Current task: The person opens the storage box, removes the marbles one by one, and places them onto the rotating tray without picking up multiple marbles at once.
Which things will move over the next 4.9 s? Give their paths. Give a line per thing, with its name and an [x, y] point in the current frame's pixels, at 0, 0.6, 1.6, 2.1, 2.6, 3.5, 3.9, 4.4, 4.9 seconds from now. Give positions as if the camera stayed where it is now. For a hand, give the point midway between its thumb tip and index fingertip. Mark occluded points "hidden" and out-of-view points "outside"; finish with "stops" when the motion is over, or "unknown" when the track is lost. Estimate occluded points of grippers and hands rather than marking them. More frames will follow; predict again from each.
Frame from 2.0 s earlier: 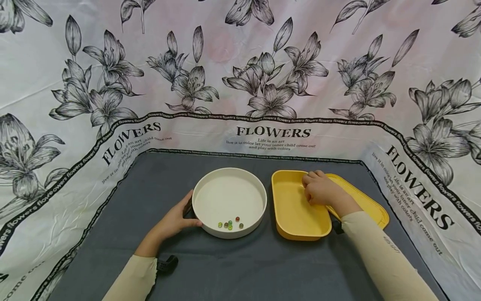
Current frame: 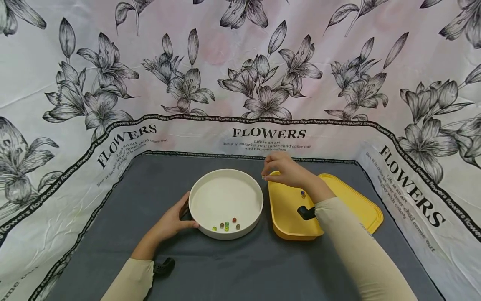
brown glass marble: [264, 177] [246, 178] [228, 187] [227, 195] [231, 227] stops
right hand: [267, 179] [249, 180] [233, 188] [231, 195] [234, 195] [267, 182] [281, 181] [299, 189] [304, 194]

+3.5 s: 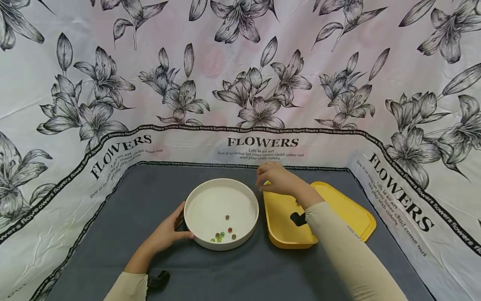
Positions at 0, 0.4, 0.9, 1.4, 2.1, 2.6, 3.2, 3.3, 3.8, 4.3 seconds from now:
grey-green glass marble: [298, 203] [298, 203] [298, 203] [298, 203] hidden hidden [300, 194] [299, 193] [289, 188] [273, 185]
right hand: [261, 189] [276, 188] [294, 195] [299, 200] [298, 201] [299, 201] [303, 195] [301, 194] [292, 190] [276, 186]

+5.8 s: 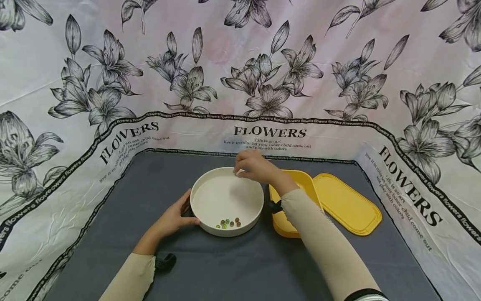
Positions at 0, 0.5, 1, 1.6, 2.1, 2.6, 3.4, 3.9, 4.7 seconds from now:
grey-green glass marble: [236, 174] [227, 178] [226, 181] [222, 222] stops
right hand: [239, 175] [231, 178] [227, 184] [223, 185] [231, 177] [258, 176] [296, 189] [302, 194] [308, 203]

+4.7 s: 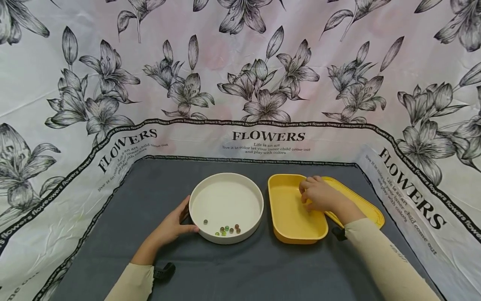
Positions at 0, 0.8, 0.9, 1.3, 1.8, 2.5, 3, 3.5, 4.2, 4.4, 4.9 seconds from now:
blue glass marble: hidden hidden hidden [305, 204] [303, 196] [291, 183] [278, 177] [264, 177] [252, 178] [246, 180] [237, 184]
right hand: [308, 207] [310, 209] [309, 209] [307, 203] [306, 197] [294, 185] [281, 179] [267, 179] [255, 180] [249, 181] [241, 184]

